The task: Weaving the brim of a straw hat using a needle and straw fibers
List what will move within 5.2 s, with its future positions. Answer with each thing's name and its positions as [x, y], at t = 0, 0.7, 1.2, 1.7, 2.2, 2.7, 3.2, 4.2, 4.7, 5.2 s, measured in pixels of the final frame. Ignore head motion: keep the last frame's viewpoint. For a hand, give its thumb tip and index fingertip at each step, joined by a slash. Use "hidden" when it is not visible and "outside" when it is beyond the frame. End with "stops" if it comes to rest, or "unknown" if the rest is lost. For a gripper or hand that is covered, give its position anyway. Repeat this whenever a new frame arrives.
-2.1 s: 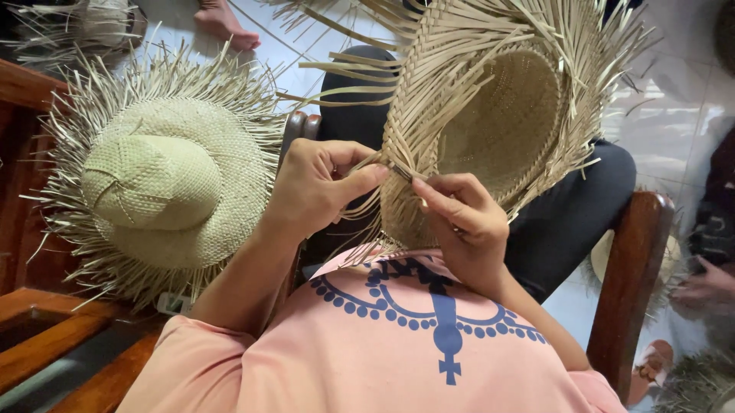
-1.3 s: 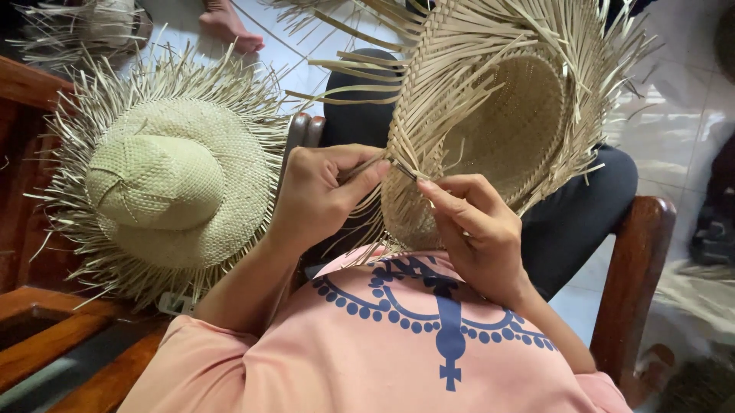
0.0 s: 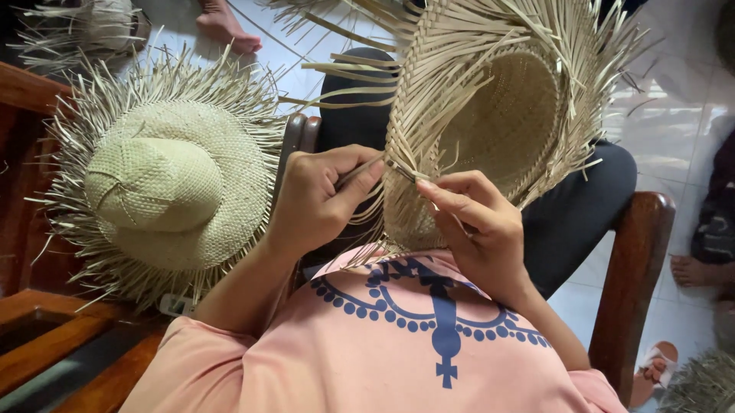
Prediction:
wooden-handled weaving needle: [415, 179] [413, 179] [407, 171] [407, 167] [405, 169] [405, 169] [403, 169] [400, 173] [407, 175] [423, 197]
left hand: [378, 159]/[393, 173] [373, 169]/[390, 181] [376, 168]/[391, 184] [344, 133]/[376, 154] [367, 166]/[364, 170] [371, 152]/[368, 150] [370, 152]/[366, 150] [354, 131]/[350, 141] [392, 154]/[393, 155] [388, 145]/[396, 148]
right hand: [434, 203]/[418, 187] [425, 202]/[415, 190] [427, 182]/[412, 182] [409, 183]/[412, 164] [405, 184]/[411, 168] [408, 184]/[413, 166] [409, 184]/[411, 167] [403, 186]/[408, 171] [416, 190]/[415, 174] [448, 212]/[421, 182]

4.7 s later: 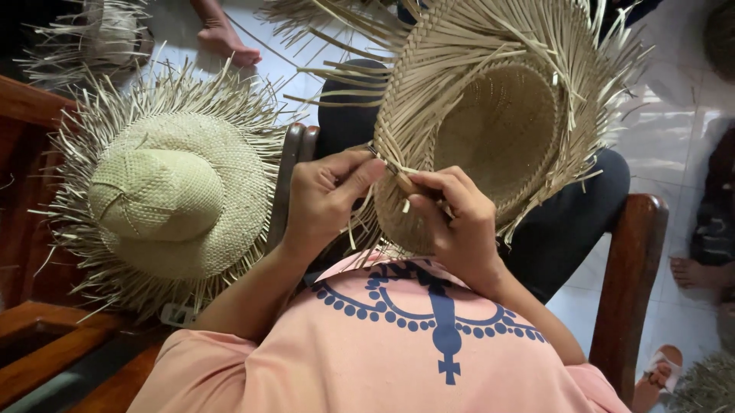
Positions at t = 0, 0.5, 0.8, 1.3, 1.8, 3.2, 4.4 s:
wooden-handled weaving needle: [402, 179] [418, 200] [432, 221] [437, 222] [452, 213] [453, 179] [421, 186]
left hand: [387, 159]/[389, 160] [383, 150]/[391, 153] [379, 149]/[385, 144] [380, 147]/[387, 145] [394, 153]/[396, 154] [385, 173]/[393, 186] [386, 173]/[393, 180]
right hand: [412, 193]/[410, 178] [443, 214]/[416, 186] [451, 226]/[429, 200] [456, 231]/[432, 206] [449, 235]/[444, 200] [413, 179]/[415, 191] [441, 211]/[428, 189]

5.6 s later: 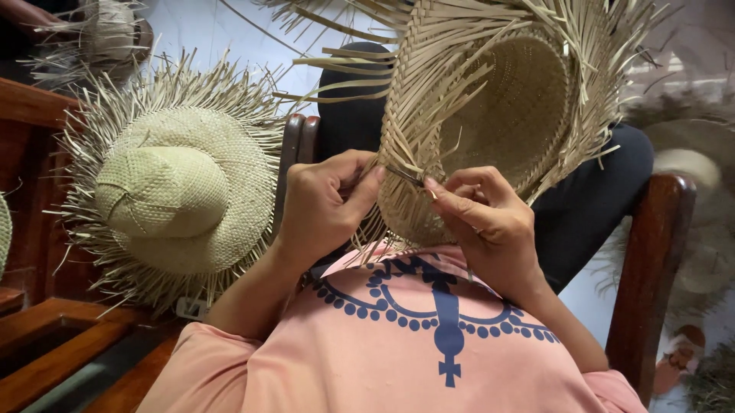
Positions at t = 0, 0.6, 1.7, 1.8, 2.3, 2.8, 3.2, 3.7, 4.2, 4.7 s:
wooden-handled weaving needle: [421, 181] [419, 183] [413, 177] [412, 176] [415, 184] [403, 173] stops
left hand: [378, 168]/[388, 175] [379, 168]/[389, 175] [370, 152]/[383, 172] [372, 156]/[385, 175] [369, 157]/[380, 177] [368, 170]/[381, 180] [370, 144]/[389, 165] [353, 195]/[358, 213] [364, 148]/[365, 125] [360, 142]/[350, 131]
right hand: [442, 202]/[426, 185] [430, 203]/[425, 186] [423, 193]/[418, 175] [421, 194]/[416, 175] [416, 197]/[420, 177] [404, 181]/[415, 167] [398, 186]/[409, 169] stops

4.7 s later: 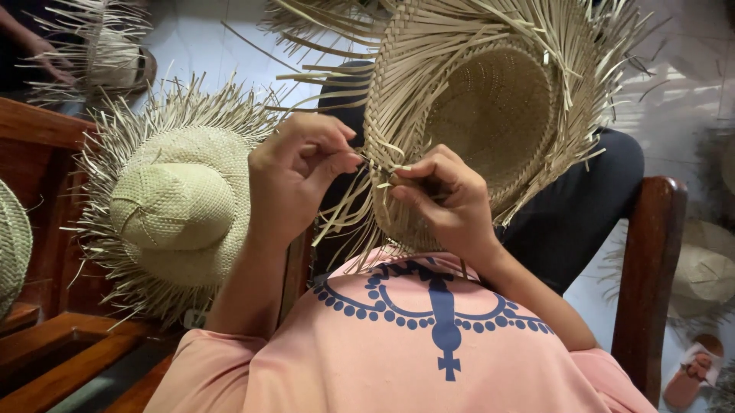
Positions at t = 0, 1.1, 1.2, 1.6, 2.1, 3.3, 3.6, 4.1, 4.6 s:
unfinished straw hat with braided brim: [482, 115] [484, 113] [483, 115] [485, 113] [489, 114] [487, 113] [483, 114] [472, 116] [464, 113]
wooden-handled weaving needle: [393, 177] [401, 182] [406, 185] [428, 204] [442, 215] [442, 171] [451, 167] [410, 182] [404, 180]
left hand: [354, 148]/[344, 138] [379, 155]/[383, 162] [380, 157]/[387, 166] [370, 155]/[379, 157] [371, 154]/[381, 154] [380, 168]/[387, 167] [378, 170]/[387, 173] [372, 173]/[380, 176] [370, 168]/[377, 164]
right hand: [391, 190]/[399, 172] [409, 200]/[407, 178] [416, 201]/[411, 182] [442, 224]/[429, 197] [455, 233]/[443, 210] [412, 174]/[419, 171] [466, 186]/[448, 130] [422, 201]/[406, 187] [416, 195]/[402, 185]

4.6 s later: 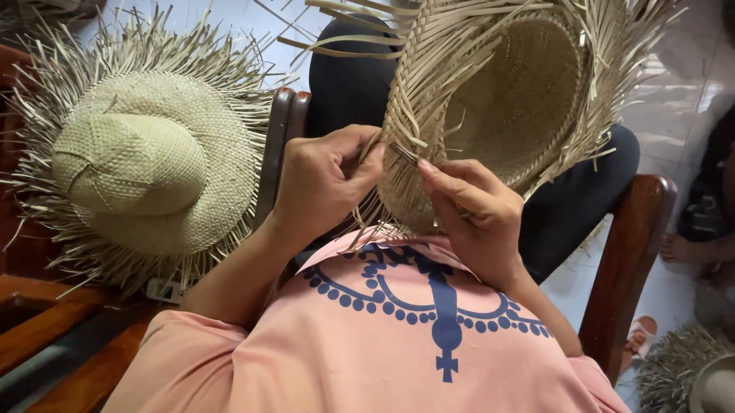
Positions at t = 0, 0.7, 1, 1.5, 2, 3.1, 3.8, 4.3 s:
unfinished straw hat with braided brim: [500, 92] [503, 84] [522, 111] [544, 176] [519, 139] [500, 109] stops
wooden-handled weaving needle: [418, 163] [419, 164] [433, 181] [492, 231] [458, 200] [435, 164] stops
left hand: [381, 146]/[389, 142] [380, 152]/[394, 153] [395, 169]/[410, 170] [463, 237]/[472, 241] [420, 188]/[426, 193] [401, 153]/[412, 157] stops
right hand: [428, 181]/[417, 170] [424, 188]/[421, 173] [441, 199]/[442, 183] [494, 250]/[501, 232] [475, 225]/[470, 208] [451, 188]/[445, 169] [450, 186]/[445, 167] [445, 189]/[440, 166]

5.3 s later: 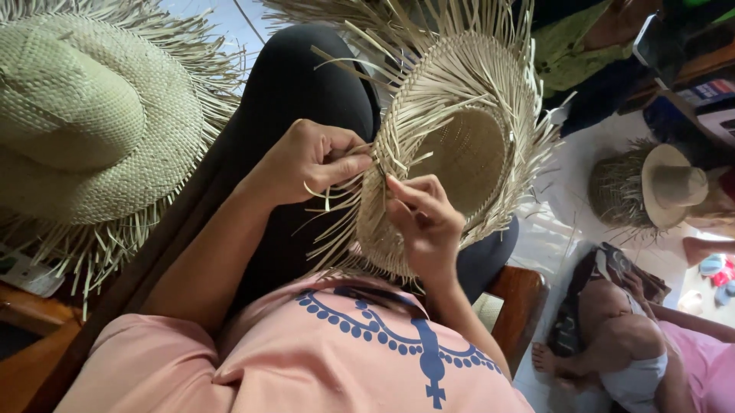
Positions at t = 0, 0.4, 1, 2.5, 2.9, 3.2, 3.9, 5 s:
unfinished straw hat with braided brim: [448, 153] [449, 153] [450, 156] [472, 170] stops
wooden-handled weaving needle: [385, 177] [388, 178] [388, 174] [399, 196] [403, 200] [404, 203] stops
left hand: [366, 163]/[368, 172] [368, 152]/[371, 165] [369, 168]/[371, 179] [374, 178]/[374, 177] [344, 131]/[357, 139] [397, 174]/[400, 183] [369, 184]/[370, 186] [384, 164]/[391, 174]
right hand: [387, 202]/[390, 183] [395, 199]/[394, 182] [391, 195]/[395, 175] [400, 209]/[403, 195] [398, 210]/[406, 197] [398, 214]/[407, 203] stops

